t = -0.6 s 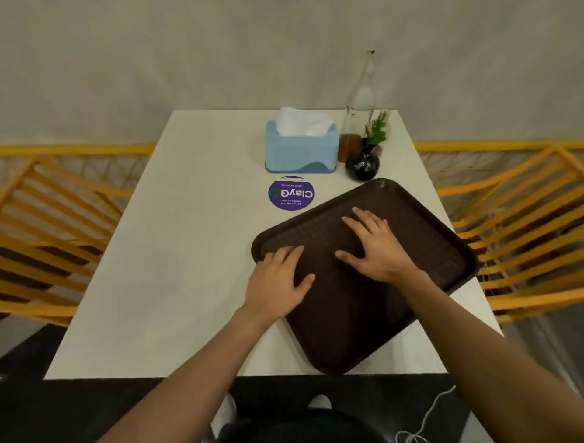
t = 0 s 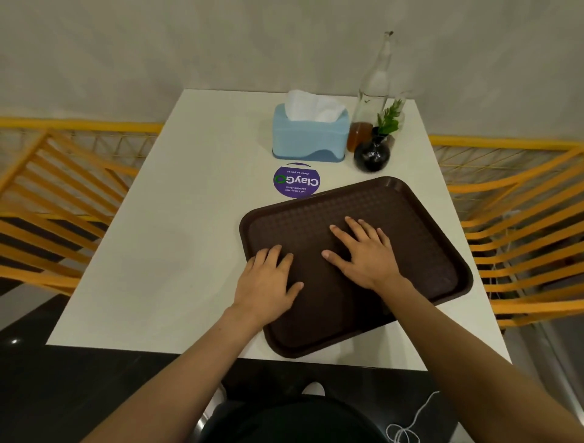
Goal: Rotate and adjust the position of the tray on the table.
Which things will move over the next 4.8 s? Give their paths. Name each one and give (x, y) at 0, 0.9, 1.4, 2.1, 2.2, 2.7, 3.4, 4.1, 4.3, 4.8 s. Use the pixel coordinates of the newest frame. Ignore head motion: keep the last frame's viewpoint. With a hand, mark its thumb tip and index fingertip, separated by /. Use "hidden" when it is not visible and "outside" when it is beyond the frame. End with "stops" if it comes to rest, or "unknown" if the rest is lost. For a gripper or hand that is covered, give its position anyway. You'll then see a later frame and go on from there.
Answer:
dark brown plastic tray: (351, 260) (233, 258) (202, 251) (194, 242) (193, 239) (192, 232) (180, 228) (190, 227) stops
left hand: (302, 280)/(290, 250) (195, 262)/(185, 243) (160, 258)/(157, 230) (138, 245)/(126, 221) (133, 239)/(125, 215) (119, 236)/(115, 222) (125, 232)/(112, 206) (136, 233)/(123, 206) stops
right hand: (327, 249)/(334, 225) (227, 249)/(244, 221) (252, 216)/(260, 199) (260, 233)/(268, 219) (257, 231)/(269, 219) (257, 227)/(263, 208) (234, 234)/(256, 213) (242, 232)/(266, 212) stops

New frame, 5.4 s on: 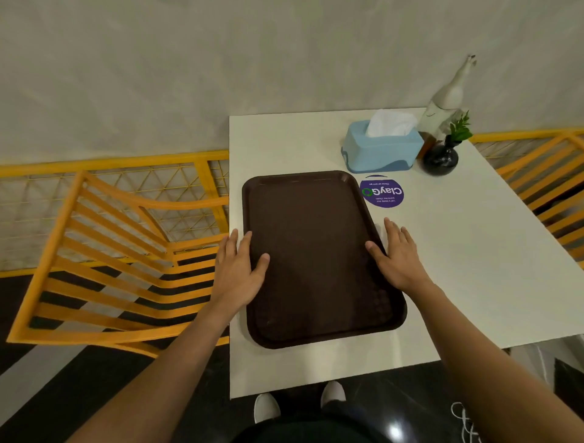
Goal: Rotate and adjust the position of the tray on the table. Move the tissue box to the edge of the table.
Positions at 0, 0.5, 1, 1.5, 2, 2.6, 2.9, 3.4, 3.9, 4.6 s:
light blue tissue box: (382, 145) (382, 145) (382, 145) (383, 144) (381, 143) (328, 132) (290, 132) (263, 123) (260, 121) (260, 113)
left hand: (265, 252)/(246, 229) (334, 198)/(316, 170) (394, 158)/(358, 132) (387, 160)/(361, 143) (380, 155)/(356, 138) (324, 145)/(297, 126) (283, 143)/(258, 122) (251, 133)/(229, 113) (245, 135)/(228, 114) (245, 130)/(226, 108)
right hand: (368, 240)/(387, 220) (412, 199)/(426, 180) (425, 148)/(436, 130) (408, 156)/(419, 137) (403, 155)/(416, 139) (350, 141)/(368, 121) (310, 143)/(328, 125) (278, 128)/(297, 109) (273, 123)/(289, 108) (274, 124)/(287, 109)

